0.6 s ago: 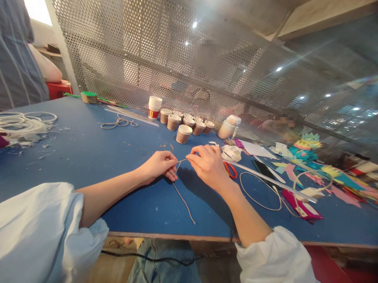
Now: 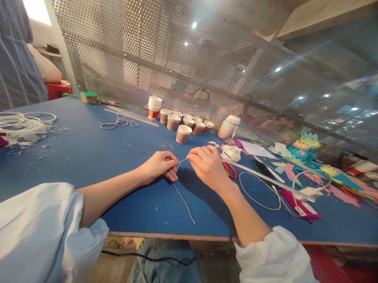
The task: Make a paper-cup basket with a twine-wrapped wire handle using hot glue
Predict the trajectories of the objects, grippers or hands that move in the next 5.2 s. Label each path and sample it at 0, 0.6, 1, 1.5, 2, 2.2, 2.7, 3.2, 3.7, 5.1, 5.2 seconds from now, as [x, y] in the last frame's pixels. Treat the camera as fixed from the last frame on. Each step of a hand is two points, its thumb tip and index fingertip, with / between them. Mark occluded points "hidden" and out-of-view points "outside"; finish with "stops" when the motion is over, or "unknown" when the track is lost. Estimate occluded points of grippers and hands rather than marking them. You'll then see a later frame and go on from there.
twine-wrapped wire: [177, 168] [176, 170] [176, 170] [177, 170] [177, 171] [177, 171] [176, 173] [175, 175] [174, 179] stops
right hand: [191, 157]/[187, 159] [190, 158]/[187, 160] [191, 158]/[187, 161] [188, 160]/[186, 162] [190, 159]/[187, 163] [190, 159]/[186, 162] [188, 160]/[186, 163] [189, 160]/[186, 164] [186, 163]/[185, 164] [189, 162]/[186, 167] [189, 162]/[186, 166]

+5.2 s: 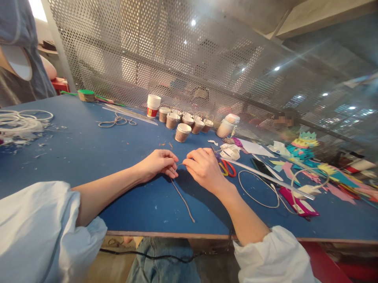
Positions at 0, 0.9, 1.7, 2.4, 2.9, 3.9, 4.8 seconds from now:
twine-wrapped wire: [173, 180] [172, 179] [175, 177] [175, 164] [176, 161] [184, 150] [177, 149]
left hand: [176, 165]/[177, 161] [180, 162]/[176, 165] [180, 160]/[179, 161] [182, 155]/[179, 155] [186, 151]/[180, 153] [176, 150]/[180, 152] [178, 141]/[173, 135]
right hand: [188, 161]/[185, 164] [186, 159]/[184, 161] [188, 155]/[187, 159] [185, 155]/[182, 159] [183, 155]/[182, 157] [180, 154]/[177, 155] [189, 149]/[183, 152]

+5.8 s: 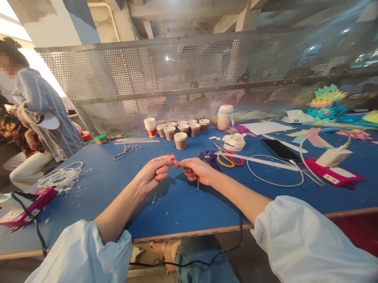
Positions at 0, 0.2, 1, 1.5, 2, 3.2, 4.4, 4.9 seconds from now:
twine-wrapped wire: [175, 163] [174, 162] [176, 164] [176, 166] [179, 164] [182, 162] [177, 156] [173, 152]
left hand: [171, 160]/[173, 159] [172, 161]/[172, 162] [180, 167]/[179, 167] [181, 168]/[181, 170] [183, 171]/[180, 173] [181, 171]/[184, 173] [175, 164]/[177, 163] [169, 160]/[173, 162]
right hand: [177, 164]/[177, 169] [177, 163]/[176, 170] [176, 162]/[176, 164] [178, 161]/[179, 163] [180, 159]/[180, 160] [183, 155]/[184, 156] [178, 162]/[180, 162] [174, 168]/[178, 170]

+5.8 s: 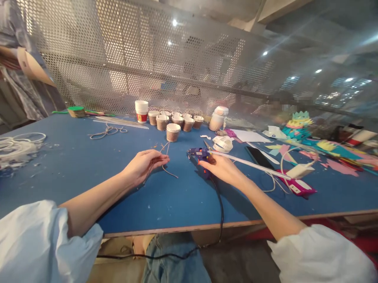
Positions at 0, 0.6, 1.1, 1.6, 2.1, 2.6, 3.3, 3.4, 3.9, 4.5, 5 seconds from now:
purple hot glue gun: [202, 156] [202, 146] [195, 151] [197, 151] [193, 154] [195, 154] [194, 157] [197, 155] [198, 154] [194, 157] [197, 157]
left hand: [161, 154]/[162, 157] [163, 156]/[163, 158] [165, 157]/[165, 161] [166, 158]/[167, 161] [167, 159]/[168, 162] [168, 159]/[169, 162] stops
right hand: [201, 163]/[207, 166] [197, 150]/[195, 153] [188, 155]/[194, 165] [189, 155]/[196, 165] [187, 159]/[194, 168] [188, 158]/[195, 168] [188, 161]/[196, 171] [189, 159]/[198, 169] [190, 158]/[198, 168] [188, 163]/[197, 171] [189, 162]/[200, 172]

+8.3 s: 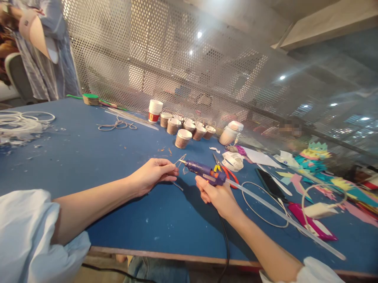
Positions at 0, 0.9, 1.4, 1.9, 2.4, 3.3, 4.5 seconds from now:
purple hot glue gun: [208, 173] [207, 173] [217, 164] [211, 168] [209, 166] stops
left hand: [181, 167]/[177, 171] [178, 167]/[177, 173] [175, 166]/[178, 171] [174, 163]/[176, 168] [175, 165]/[177, 169] [179, 168]/[180, 173] [181, 165]/[173, 170]
right hand: [196, 177]/[203, 189] [195, 177]/[202, 189] [206, 167]/[205, 180] [206, 171]/[204, 171] [198, 182]/[201, 183] [182, 164]/[183, 167] [183, 164]/[184, 169]

